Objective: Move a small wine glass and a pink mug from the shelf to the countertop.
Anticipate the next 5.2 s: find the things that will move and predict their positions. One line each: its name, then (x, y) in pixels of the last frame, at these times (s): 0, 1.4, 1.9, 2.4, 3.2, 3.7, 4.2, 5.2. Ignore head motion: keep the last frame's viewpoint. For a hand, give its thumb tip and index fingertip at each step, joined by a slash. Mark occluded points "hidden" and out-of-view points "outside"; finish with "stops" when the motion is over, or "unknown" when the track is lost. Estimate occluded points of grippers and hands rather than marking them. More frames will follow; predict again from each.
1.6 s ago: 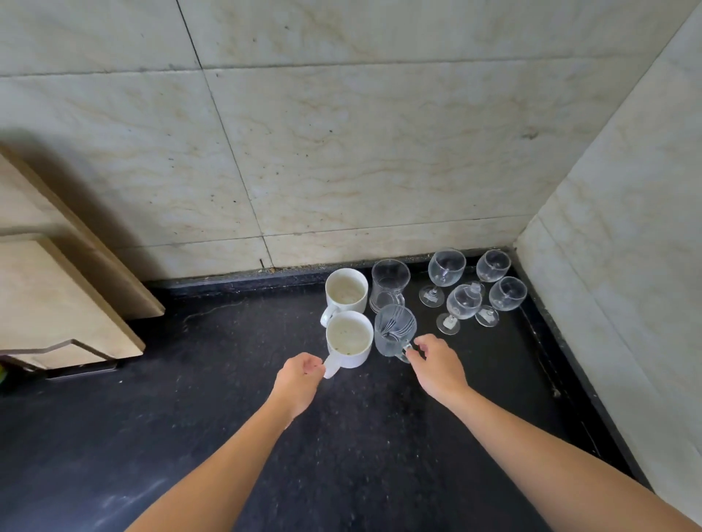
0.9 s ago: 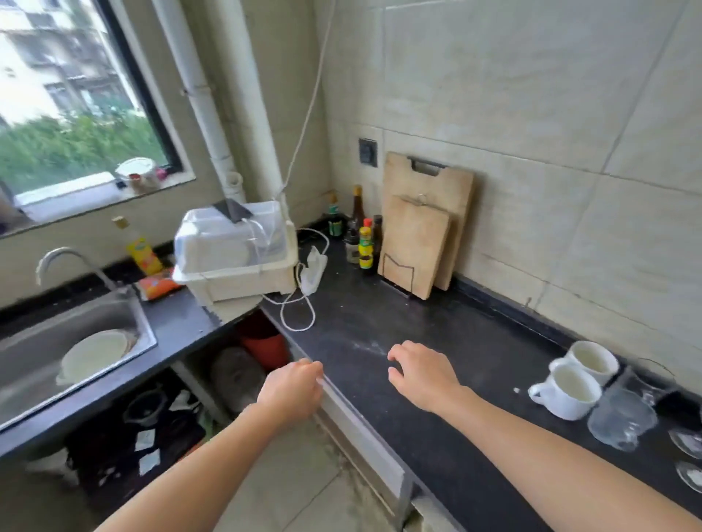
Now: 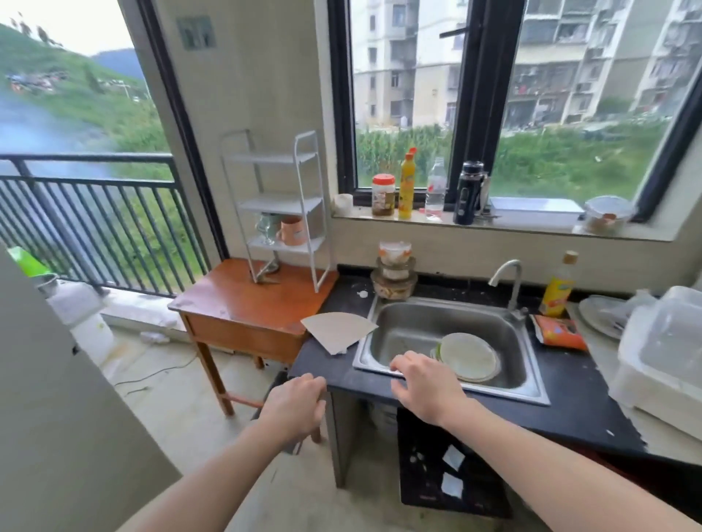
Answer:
small wine glass: (270, 233) (270, 233) (270, 233) (267, 234) (250, 244) (305, 278) (446, 433) hidden
pink mug: (292, 230) (292, 230) (292, 230) (290, 236) (272, 243) (323, 296) outside hidden
left hand: (327, 396)/(325, 397) (224, 248)/(227, 249) (249, 228)/(248, 227) (271, 220)/(266, 219) (247, 236)/(255, 239) (301, 278)/(316, 277) (443, 444)/(480, 450) unknown
right hand: (393, 374)/(391, 364) (268, 236)/(274, 239) (279, 230)/(280, 239) (290, 233)/(292, 241) (284, 245)/(276, 249) (346, 303)/(328, 313) outside unknown

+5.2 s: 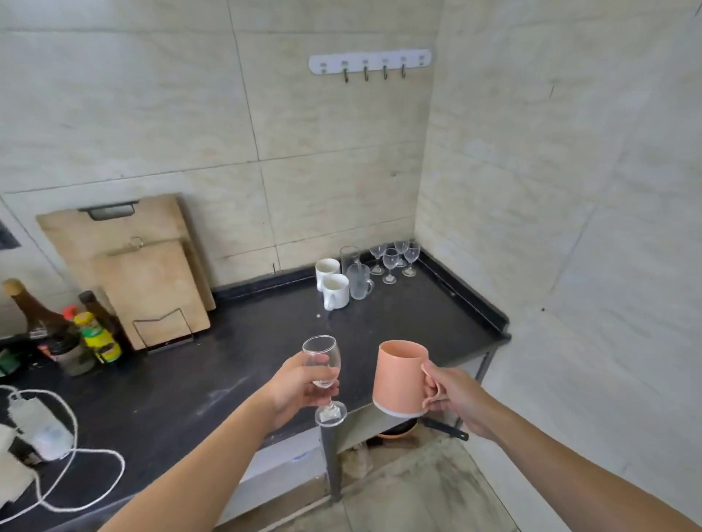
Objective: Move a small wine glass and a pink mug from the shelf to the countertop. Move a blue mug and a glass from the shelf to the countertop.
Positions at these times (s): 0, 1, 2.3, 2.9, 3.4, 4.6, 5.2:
small wine glass: (325, 376) (340, 311) (336, 307) stops
pink mug: (401, 378) (370, 300) stops
left hand: (338, 377)/(331, 361) (351, 303)/(340, 297) (329, 352)/(322, 352) outside unknown
right hand: (426, 365)/(436, 389) (377, 292)/(382, 303) (350, 299)/(349, 299) outside unknown

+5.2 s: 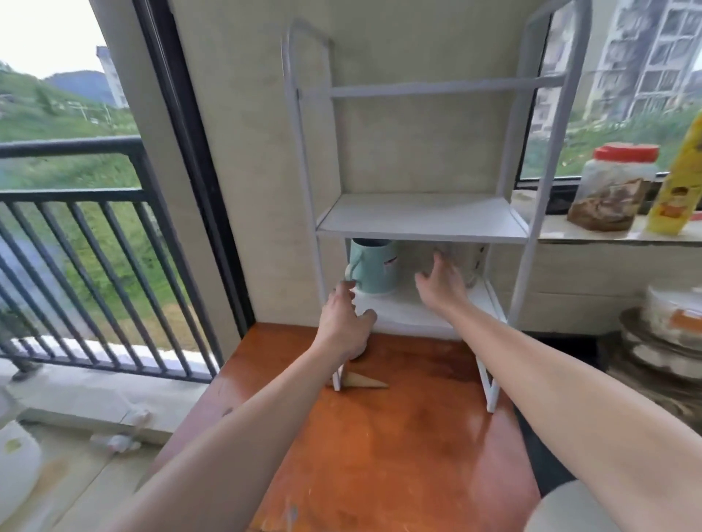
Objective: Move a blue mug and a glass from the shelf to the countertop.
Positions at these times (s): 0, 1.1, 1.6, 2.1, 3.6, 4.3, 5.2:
blue-green mug: (373, 264) (382, 305) (449, 392) outside hidden hidden hidden
clear faceted glass mug: (461, 264) (452, 292) (673, 375) hidden hidden hidden hidden
left hand: (371, 311)/(355, 283) (363, 305)/(361, 313) (406, 383)/(415, 385) unknown
right hand: (420, 273)/(434, 255) (469, 293)/(460, 313) outside unknown

